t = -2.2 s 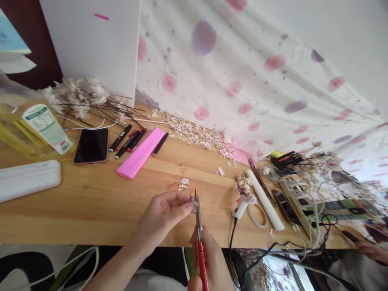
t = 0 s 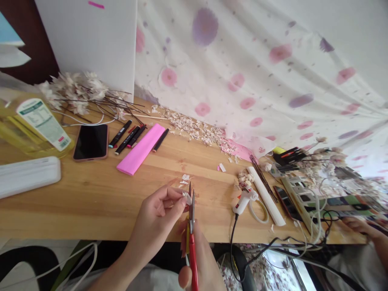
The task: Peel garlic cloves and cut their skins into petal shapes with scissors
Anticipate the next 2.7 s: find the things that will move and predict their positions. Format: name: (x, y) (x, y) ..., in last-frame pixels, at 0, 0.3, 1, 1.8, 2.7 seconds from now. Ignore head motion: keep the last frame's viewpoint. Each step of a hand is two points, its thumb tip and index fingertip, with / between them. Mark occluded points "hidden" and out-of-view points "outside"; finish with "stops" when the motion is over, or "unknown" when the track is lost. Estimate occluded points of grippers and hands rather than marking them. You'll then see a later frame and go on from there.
red and yellow scissors: (192, 229) (192, 229) (194, 230) (228, 197) (231, 197)
small garlic skin petal: (187, 198) (187, 198) (184, 199) hidden (175, 161)
left hand: (188, 197)/(183, 206) (188, 197)/(183, 205) (184, 197)/(180, 204) (177, 163)/(178, 162) (184, 175)/(186, 177)
right hand: (180, 281)/(178, 228) (181, 282)/(185, 221) (186, 279)/(195, 253) (232, 193)/(219, 203) (230, 198)/(222, 204)

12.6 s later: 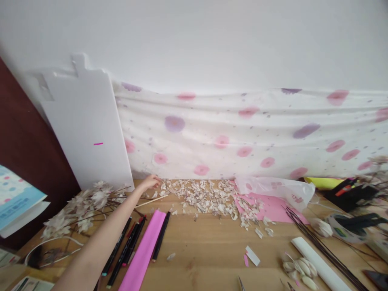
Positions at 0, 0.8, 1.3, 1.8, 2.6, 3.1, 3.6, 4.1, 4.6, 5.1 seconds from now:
broad white garlic skin piece: hidden (175, 191) outside outside outside outside outside outside outside outside
left hand: (164, 183)/(163, 182) (175, 189)/(174, 189) outside outside outside outside outside outside outside outside

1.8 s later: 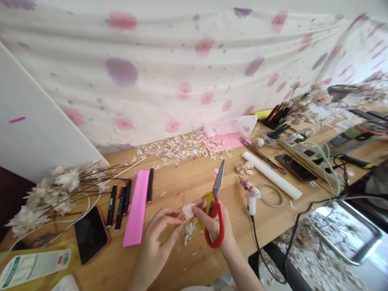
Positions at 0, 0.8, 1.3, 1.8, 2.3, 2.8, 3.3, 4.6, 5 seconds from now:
red and yellow scissors: (215, 199) (215, 213) (216, 214) (218, 212) (217, 213) (216, 211) (220, 207) (218, 206) (216, 207)
left hand: (179, 224)/(182, 226) (192, 215)/(185, 206) (190, 213)/(188, 207) (191, 213)/(186, 208) (194, 210)/(190, 209) (192, 208)/(189, 212) (190, 217)/(190, 225) (195, 223)/(193, 232) (196, 225)/(194, 236)
right hand: (193, 208)/(202, 210) (195, 209)/(203, 216) (196, 210)/(203, 216) (195, 209)/(203, 213) (197, 210)/(202, 211) (197, 208)/(204, 211) (199, 205)/(206, 210) (195, 211)/(206, 213) (195, 214)/(204, 218)

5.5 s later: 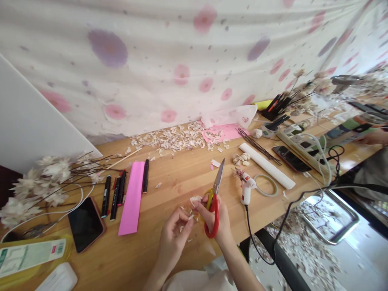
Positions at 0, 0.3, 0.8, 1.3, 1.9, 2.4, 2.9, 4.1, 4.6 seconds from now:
red and yellow scissors: (214, 195) (212, 194) (207, 202) (213, 218) (216, 250) (216, 284) (221, 274) (220, 246) (228, 240)
broad white garlic skin piece: (195, 200) (193, 204) (190, 210) (189, 225) (186, 238) (196, 267) (202, 256) (196, 236) (202, 244)
left hand: (192, 218)/(190, 230) (186, 221)/(188, 217) (187, 212)/(188, 212) (185, 226)/(181, 216) (186, 240)/(180, 229) (197, 274)/(192, 258) (204, 258)/(201, 248) (198, 231)/(200, 227) (203, 243)/(201, 240)
right hand: (192, 201)/(203, 202) (189, 202)/(202, 202) (186, 215)/(198, 213) (189, 225)/(201, 227) (207, 273)/(202, 254) outside/(208, 261) outside/(212, 268) (210, 279)/(233, 260) (206, 251)/(216, 250)

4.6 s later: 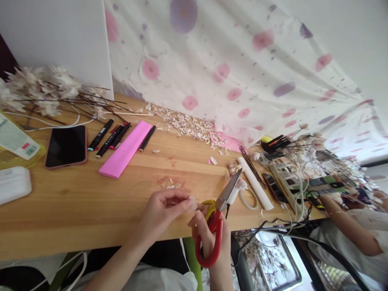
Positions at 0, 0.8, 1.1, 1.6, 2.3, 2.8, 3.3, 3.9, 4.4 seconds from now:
red and yellow scissors: (218, 209) (206, 203) (206, 203) (191, 235) (191, 236) (193, 233) (196, 232) stops
broad white garlic skin piece: (192, 204) (193, 218) (190, 209) (182, 196) (182, 202) (181, 201) (182, 199) (182, 204) (181, 208)
left hand: (195, 202)/(192, 201) (195, 215)/(197, 224) (190, 209)/(191, 216) (182, 197)/(181, 202) (182, 205)/(180, 207) (182, 205)/(181, 207) (183, 200)/(184, 204) (185, 205)/(183, 209) (184, 208)/(183, 212)
right hand: (195, 210)/(199, 218) (193, 220)/(193, 224) (205, 206)/(194, 223) (185, 282)/(175, 243) outside/(183, 246) outside/(187, 252) (180, 278)/(199, 254) (190, 281)/(190, 238) (186, 274)/(193, 251)

